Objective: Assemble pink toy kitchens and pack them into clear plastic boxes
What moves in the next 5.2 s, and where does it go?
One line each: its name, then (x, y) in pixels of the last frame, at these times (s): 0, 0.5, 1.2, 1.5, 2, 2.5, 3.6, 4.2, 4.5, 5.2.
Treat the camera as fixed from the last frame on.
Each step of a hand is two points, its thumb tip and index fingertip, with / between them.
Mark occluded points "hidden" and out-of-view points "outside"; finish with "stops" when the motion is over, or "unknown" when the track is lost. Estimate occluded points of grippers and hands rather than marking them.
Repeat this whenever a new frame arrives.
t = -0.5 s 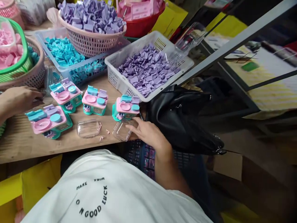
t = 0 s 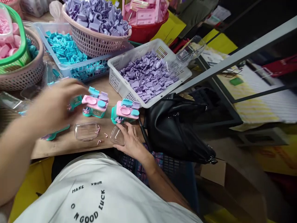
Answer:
pink and teal toy kitchen: (126, 111) (128, 118) (128, 124) (127, 125) (128, 126) (129, 126) (128, 127) (128, 125) (126, 119) (114, 99)
clear plastic cover: (118, 135) (123, 131) (133, 122) (131, 124) (132, 125) (131, 125) (131, 126) (132, 125) (130, 120) (116, 94)

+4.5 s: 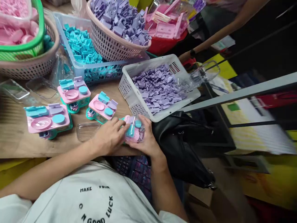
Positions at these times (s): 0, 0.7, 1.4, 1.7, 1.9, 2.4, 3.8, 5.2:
pink and teal toy kitchen: (133, 129) (122, 104) stops
pink and teal toy kitchen: (102, 108) (103, 110) (105, 106) (105, 106) (105, 105) (102, 104) (104, 107) (93, 124)
clear plastic cover: (136, 129) (126, 100) stops
clear plastic cover: (87, 131) (87, 131) (87, 131) (87, 131) (87, 131) (92, 133) (107, 134) (116, 135)
left hand: (123, 136)/(129, 125) (105, 113)/(111, 93) (106, 109)/(106, 95) (106, 107)/(106, 93) (106, 107)/(106, 93) (91, 137)/(96, 121) (107, 104)/(103, 95) (96, 138)/(89, 109)
right hand: (125, 140)/(138, 115) (119, 124)/(124, 110) (102, 140)/(104, 130) (96, 136)/(99, 125) (98, 136)/(98, 134) (94, 133)/(94, 134) (111, 132)/(104, 135) (117, 140)/(114, 120)

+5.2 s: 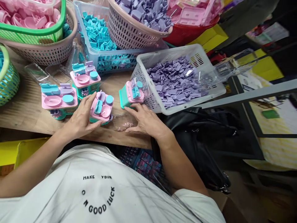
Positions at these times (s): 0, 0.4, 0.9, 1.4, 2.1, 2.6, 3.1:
pink and teal toy kitchen: (102, 108) (104, 108) (115, 118) (118, 120) (105, 116) (91, 122) (103, 123)
clear plastic cover: (123, 122) (122, 121) (106, 113) (97, 110) (91, 106) (81, 109) (89, 118)
left hand: (103, 121)/(100, 92) (107, 121)/(99, 94) (120, 133)/(108, 100) (122, 133)/(112, 105) (113, 133)/(105, 102) (100, 100)/(110, 102) (109, 140)/(103, 104)
right hand: (123, 128)/(123, 108) (118, 128)/(120, 109) (118, 129)/(117, 100) (110, 128)/(103, 102) (102, 131)/(112, 91) (102, 146)/(110, 94) (109, 137)/(98, 100)

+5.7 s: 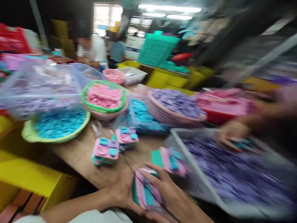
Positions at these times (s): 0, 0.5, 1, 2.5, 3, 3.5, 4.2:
pink and teal toy kitchen: (146, 189) (152, 188) (150, 188) (149, 182) (149, 188) (148, 190) (150, 187)
clear plastic cover: (151, 188) (156, 189) (158, 190) (156, 185) (155, 188) (155, 190) (156, 187)
right hand: (149, 211)/(141, 174) (150, 216)/(144, 170) (151, 215)/(145, 169) (149, 206)/(148, 168) (147, 215)/(145, 168) (147, 215)/(147, 170) (147, 210)/(148, 172)

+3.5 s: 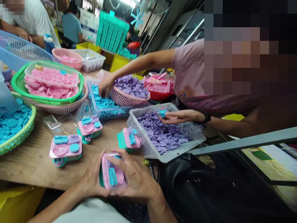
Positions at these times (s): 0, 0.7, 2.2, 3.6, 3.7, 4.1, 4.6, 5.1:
pink and teal toy kitchen: (112, 172) (113, 168) (117, 162) stops
clear plastic cover: (116, 170) (117, 168) (123, 161) stops
left hand: (110, 187)/(103, 150) (113, 188)/(108, 151) (116, 157)/(118, 147) (124, 180)/(120, 151) (123, 179)/(119, 151) (123, 177)/(119, 152) (121, 178)/(119, 150) (120, 178)/(119, 150)
right hand: (112, 196)/(107, 156) (111, 191)/(109, 157) (121, 178)/(116, 147) (122, 183)/(114, 150) (123, 179)/(113, 150) (123, 179)/(114, 151) (121, 178)/(113, 149) (123, 177)/(112, 151)

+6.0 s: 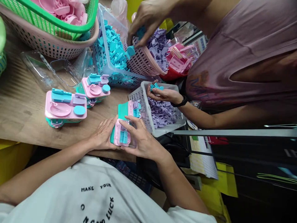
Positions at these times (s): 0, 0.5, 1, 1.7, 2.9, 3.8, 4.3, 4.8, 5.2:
left hand: (121, 149)/(121, 117) (121, 148)/(122, 123) (121, 148)/(122, 123) (121, 147)/(122, 121) (121, 147)/(121, 121) (118, 142)/(120, 118) unknown
right hand: (122, 146)/(119, 122) (123, 146)/(117, 123) (124, 145)/(115, 123) (127, 145)/(118, 121) (125, 144)/(114, 123) (125, 144)/(113, 122) (121, 138)/(112, 118) (124, 144)/(115, 121) (124, 143)/(113, 122)

